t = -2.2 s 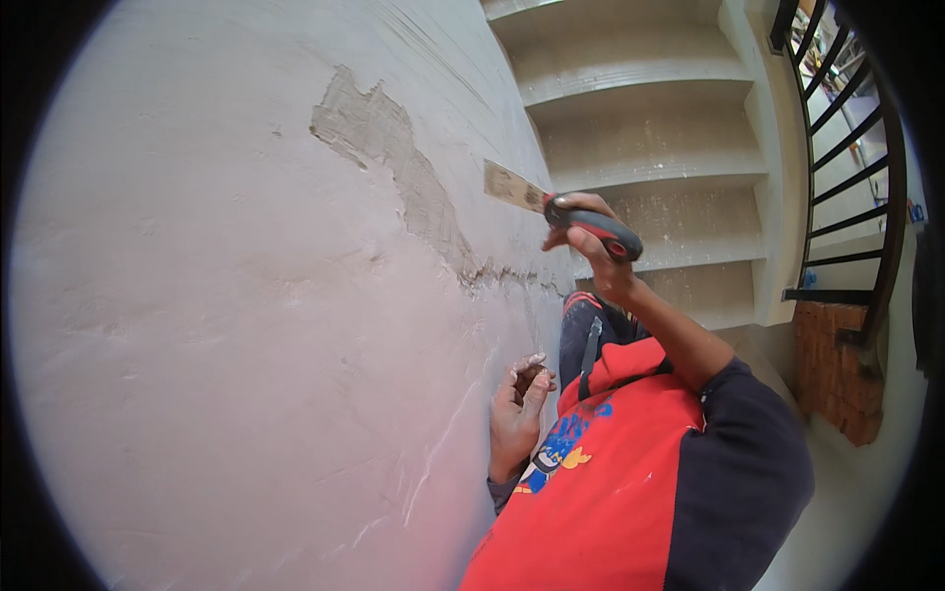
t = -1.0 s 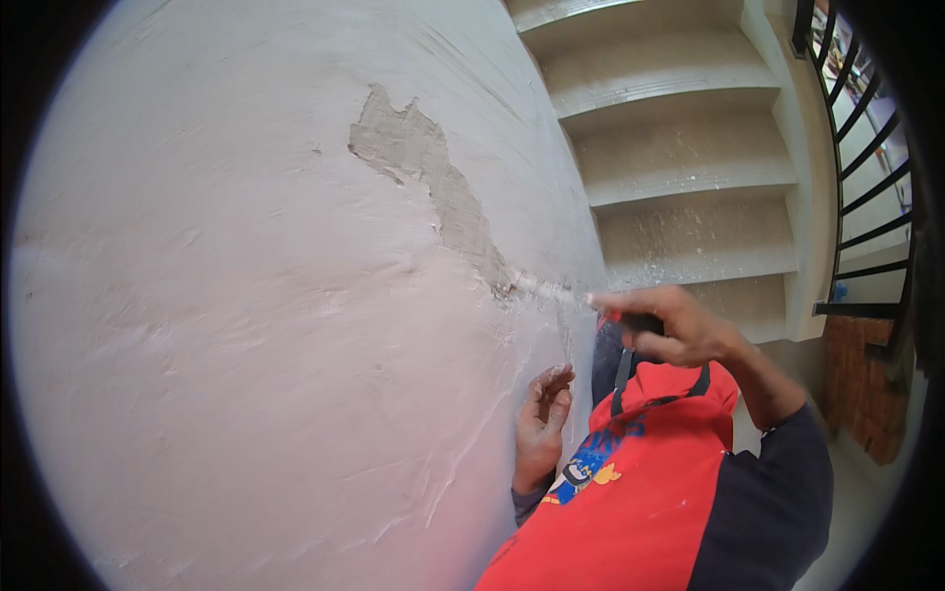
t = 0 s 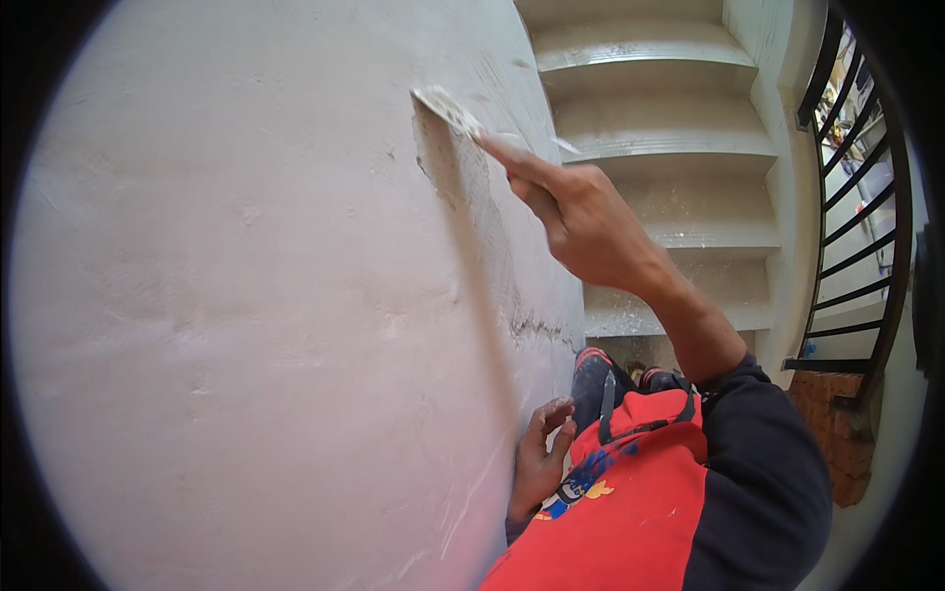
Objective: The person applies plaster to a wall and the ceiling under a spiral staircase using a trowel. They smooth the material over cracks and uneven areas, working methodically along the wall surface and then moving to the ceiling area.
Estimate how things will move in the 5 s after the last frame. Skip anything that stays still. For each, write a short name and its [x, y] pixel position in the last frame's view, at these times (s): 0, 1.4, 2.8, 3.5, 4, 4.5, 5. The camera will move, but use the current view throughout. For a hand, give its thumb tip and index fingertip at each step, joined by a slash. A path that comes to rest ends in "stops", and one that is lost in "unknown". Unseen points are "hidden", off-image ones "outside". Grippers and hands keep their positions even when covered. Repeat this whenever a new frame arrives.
putty knife with red and black handle: [484, 142] [520, 187] [510, 174] [474, 89] [528, 208] [532, 270] [539, 265]
right hand: [530, 203]/[496, 146] [548, 232]/[523, 193] [535, 201]/[509, 157] [517, 141]/[489, 103] [548, 235]/[525, 195] [555, 302]/[535, 259] [555, 290]/[538, 252]

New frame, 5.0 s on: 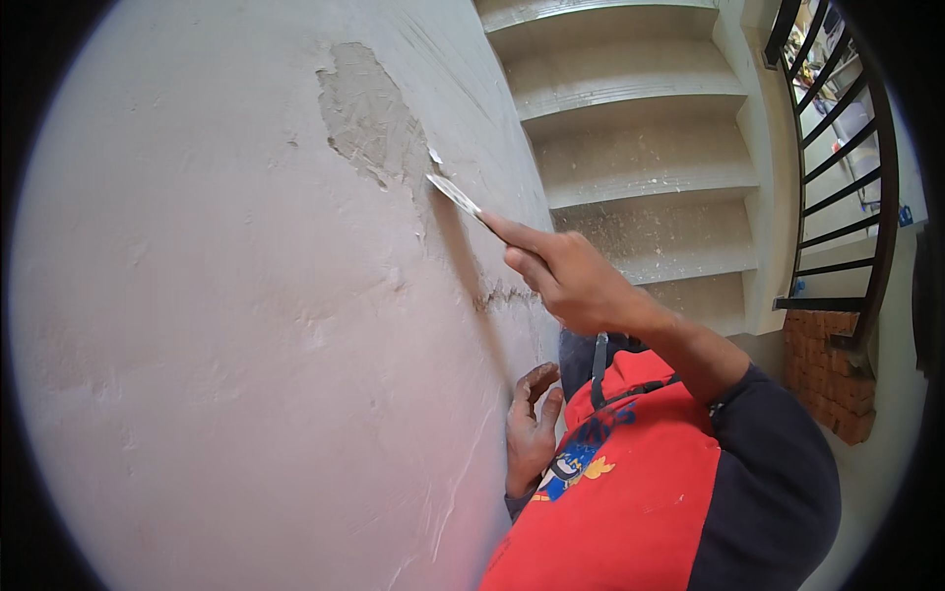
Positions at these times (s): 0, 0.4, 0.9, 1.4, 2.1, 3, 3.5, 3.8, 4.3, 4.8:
putty knife with red and black handle: [489, 223] [479, 187] [467, 135] [490, 199] [479, 187] [480, 205] [472, 201] [476, 172] [462, 156] [466, 158]
right hand: [510, 249]/[486, 209] [500, 229]/[479, 187] [493, 176]/[476, 141] [506, 221]/[486, 188] [503, 218]/[482, 181] [501, 224]/[475, 185] [492, 224]/[473, 188] [492, 200]/[470, 166] [485, 193]/[465, 160] [481, 177]/[459, 141]

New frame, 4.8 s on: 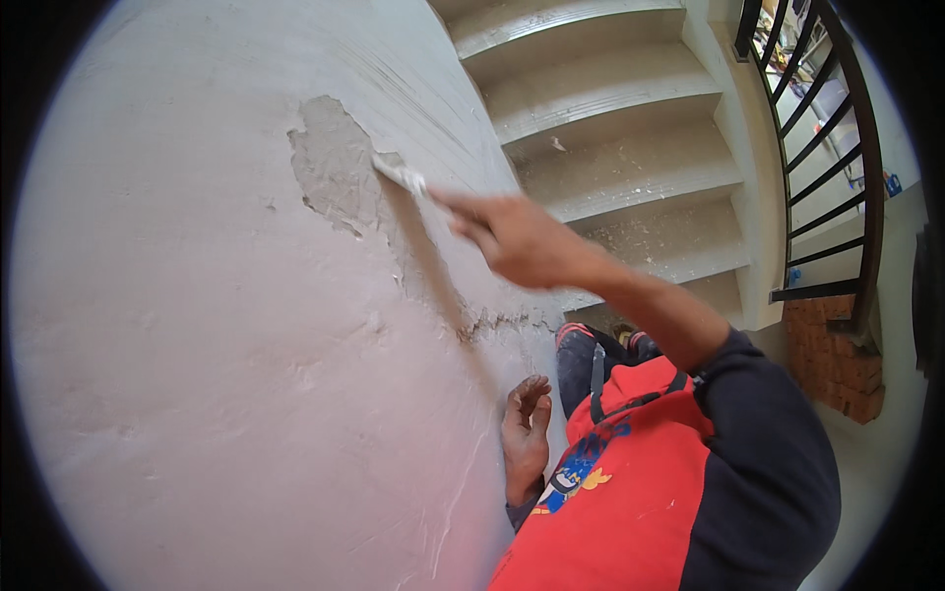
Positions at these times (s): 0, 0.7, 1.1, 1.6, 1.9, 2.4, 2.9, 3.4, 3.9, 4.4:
putty knife with red and black handle: [437, 198] [421, 162] [412, 151] [427, 160] [440, 185] [428, 172] [426, 164] [408, 158] [395, 132] [391, 113]
right hand: [452, 215]/[429, 182] [445, 188]/[426, 160] [421, 174]/[401, 144] [440, 185]/[422, 156] [460, 222]/[433, 172] [453, 200]/[418, 158] [449, 181]/[411, 133] [443, 176]/[396, 132] [439, 160]/[399, 120] [413, 134]/[383, 96]

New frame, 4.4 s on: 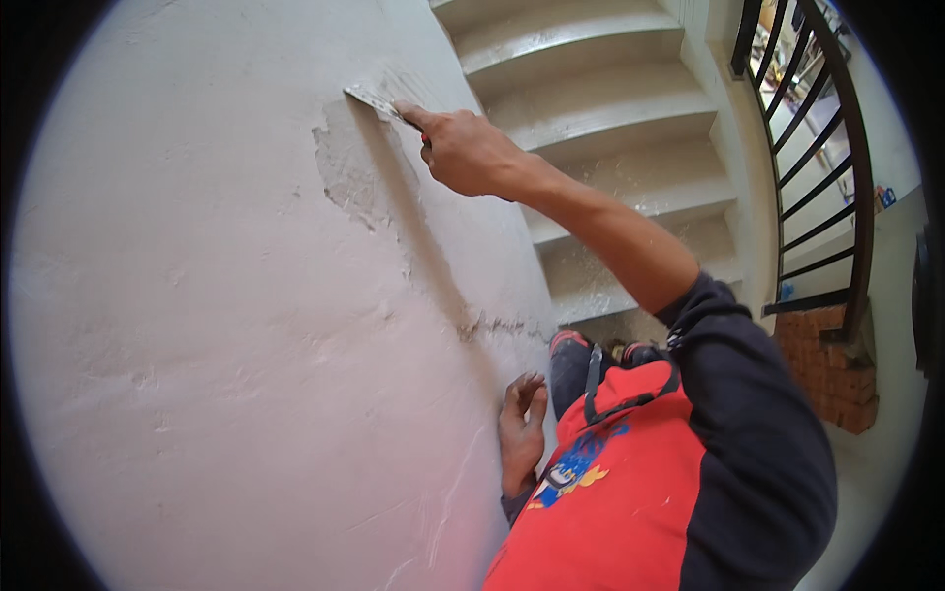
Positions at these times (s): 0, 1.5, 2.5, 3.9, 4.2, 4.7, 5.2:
putty knife with red and black handle: [413, 124] [437, 139] [423, 140] [455, 145] [411, 131] [405, 122] [410, 115]
left hand: [541, 390]/[535, 376] [545, 396]/[537, 381] [544, 391]/[535, 377] [549, 385]/[544, 372] [491, 548]/[460, 540] outside outside
right hand: [433, 146]/[407, 108] [447, 146]/[420, 109] [448, 167]/[405, 121] [483, 180]/[443, 126] [449, 157]/[399, 114] [441, 149]/[394, 110] [444, 144]/[398, 102]

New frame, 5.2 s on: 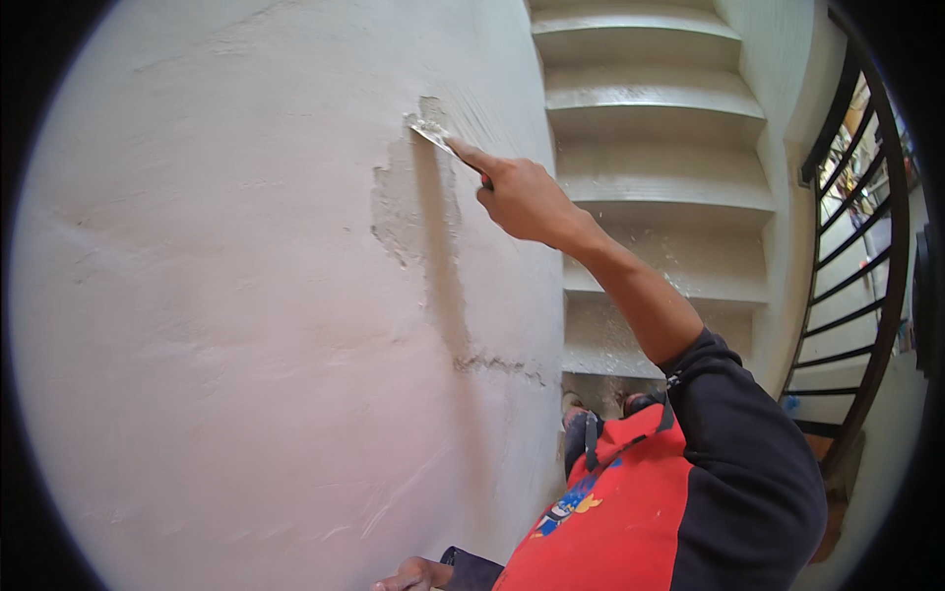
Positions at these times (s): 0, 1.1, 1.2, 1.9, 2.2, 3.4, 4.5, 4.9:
putty knife with red and black handle: [464, 157] [448, 130] [462, 153] [450, 86] [475, 179] [459, 172] [444, 124] [463, 116]
right hand: [486, 192]/[456, 141] [480, 164]/[444, 119] [485, 168]/[448, 121] [465, 112]/[444, 71] [494, 212]/[464, 163] [476, 188]/[435, 136] [465, 155]/[435, 108] [480, 148]/[450, 102]

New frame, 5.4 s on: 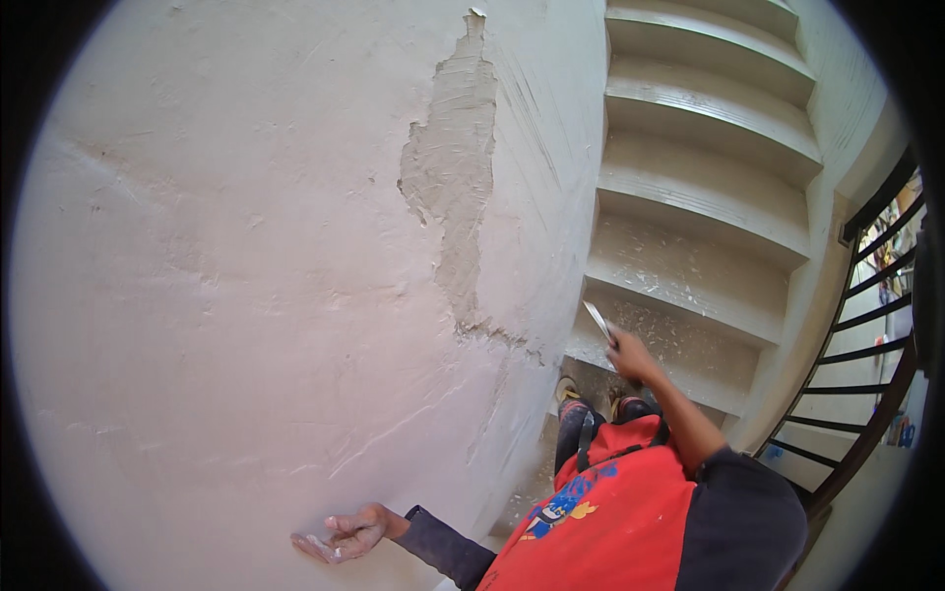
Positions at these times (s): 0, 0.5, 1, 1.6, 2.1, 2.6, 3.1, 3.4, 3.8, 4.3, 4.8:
putty knife with red and black handle: [611, 338] [643, 329] [501, 122] [498, 109] [511, 96] [495, 93] [502, 80] [505, 99] [513, 98] [653, 355] [666, 359]
left hand: [323, 523]/[305, 540] [327, 493]/[299, 525] [326, 478]/[299, 516] [333, 486]/[305, 517] [334, 488]/[310, 515] [337, 490]/[314, 511] [337, 496]/[318, 529] [341, 493]/[320, 540] [334, 499]/[315, 540] [333, 478]/[313, 510] [348, 477]/[318, 503]
right hand: [608, 353]/[608, 338] [639, 347]/[635, 314] [504, 146]/[499, 98] [503, 133]/[499, 88] [514, 124]/[505, 83] [488, 111]/[492, 66] [498, 88]/[494, 53] [504, 101]/[494, 58] [517, 127]/[503, 79] [643, 361]/[645, 340] [657, 371]/[669, 345]

